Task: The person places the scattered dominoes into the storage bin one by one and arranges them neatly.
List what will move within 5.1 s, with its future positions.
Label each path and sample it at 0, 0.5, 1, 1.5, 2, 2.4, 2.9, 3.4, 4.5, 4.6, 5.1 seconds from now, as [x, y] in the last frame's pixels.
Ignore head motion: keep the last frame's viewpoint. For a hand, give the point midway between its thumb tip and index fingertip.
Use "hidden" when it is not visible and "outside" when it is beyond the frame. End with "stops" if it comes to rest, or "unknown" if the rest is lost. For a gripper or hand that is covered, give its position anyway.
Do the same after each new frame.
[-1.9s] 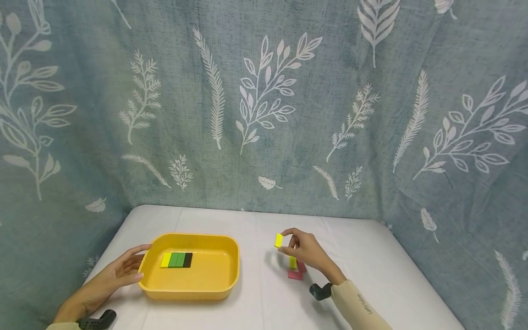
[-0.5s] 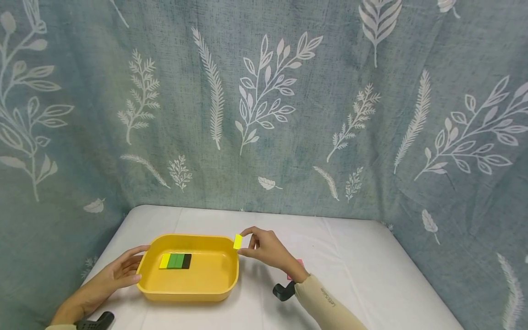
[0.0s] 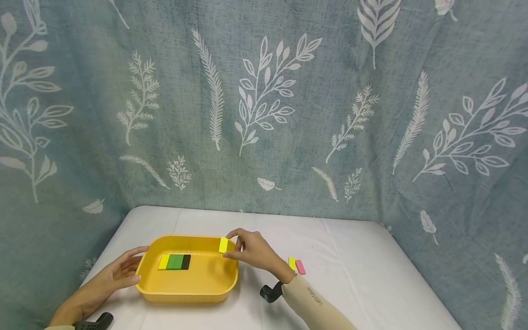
yellow domino: [224, 245] [212, 247] [199, 252] [187, 258] [175, 263] [168, 266] [161, 272] [160, 274] stops
right hand: [233, 244] [222, 246] [209, 250] [198, 255] [187, 261] [181, 264] [173, 269] [172, 271] [172, 271] [172, 271] [191, 259]

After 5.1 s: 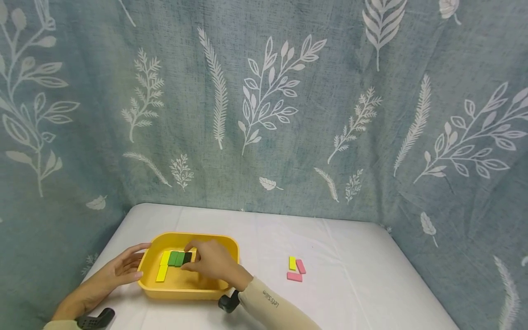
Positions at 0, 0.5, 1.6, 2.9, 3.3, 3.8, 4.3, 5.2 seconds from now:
pink domino: [301, 266] [301, 266] [301, 266] [301, 266] [300, 266] [301, 267] [303, 263] [289, 257]
right hand: [193, 257] [227, 247] [293, 256] [306, 262] [306, 262] [307, 265] [308, 260] [296, 256]

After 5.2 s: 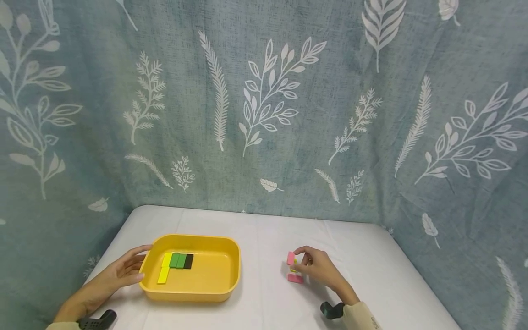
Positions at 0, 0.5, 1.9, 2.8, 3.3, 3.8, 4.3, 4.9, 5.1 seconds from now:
pink domino: [290, 258] [282, 253] [249, 246] [226, 251] [214, 255] [202, 260] [192, 267] [182, 272] [179, 273]
right hand: [297, 257] [289, 252] [258, 246] [235, 250] [223, 254] [213, 258] [202, 264] [194, 270] [191, 271]

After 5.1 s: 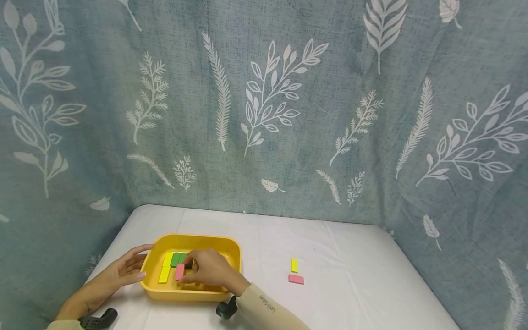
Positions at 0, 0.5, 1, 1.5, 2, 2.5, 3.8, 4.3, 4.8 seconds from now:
right hand: [191, 270] [186, 270] [184, 269] [183, 272] [183, 270] [200, 258] [279, 248] [299, 259] [303, 262]

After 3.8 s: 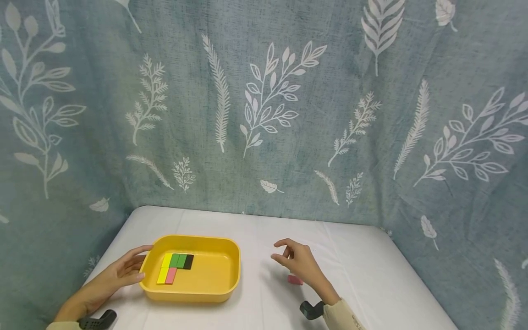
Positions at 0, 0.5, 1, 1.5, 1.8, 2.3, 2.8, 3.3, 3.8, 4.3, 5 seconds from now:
yellow domino: [293, 265] [293, 265] [293, 265] [293, 265] [293, 264] [293, 266] [294, 263] [290, 260] [284, 254] [275, 250] [265, 246]
right hand: [278, 249] [298, 260] [302, 263] [300, 262] [299, 263] [299, 263] [300, 261] [297, 258] [290, 253] [282, 249] [271, 246]

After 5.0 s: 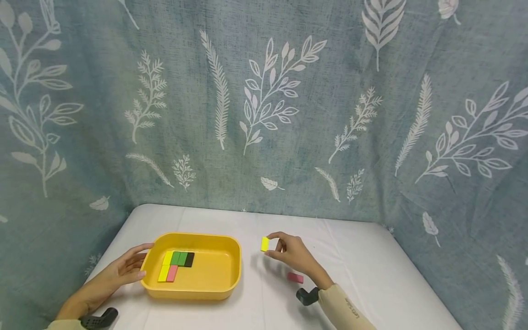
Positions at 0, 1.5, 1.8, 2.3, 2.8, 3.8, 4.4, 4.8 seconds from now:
yellow domino: [265, 244] [230, 246] [223, 248] [213, 250] [203, 253] [189, 263] [182, 268] [180, 269]
right hand: [272, 243] [239, 245] [232, 247] [223, 249] [213, 251] [199, 260] [193, 266] [192, 267]

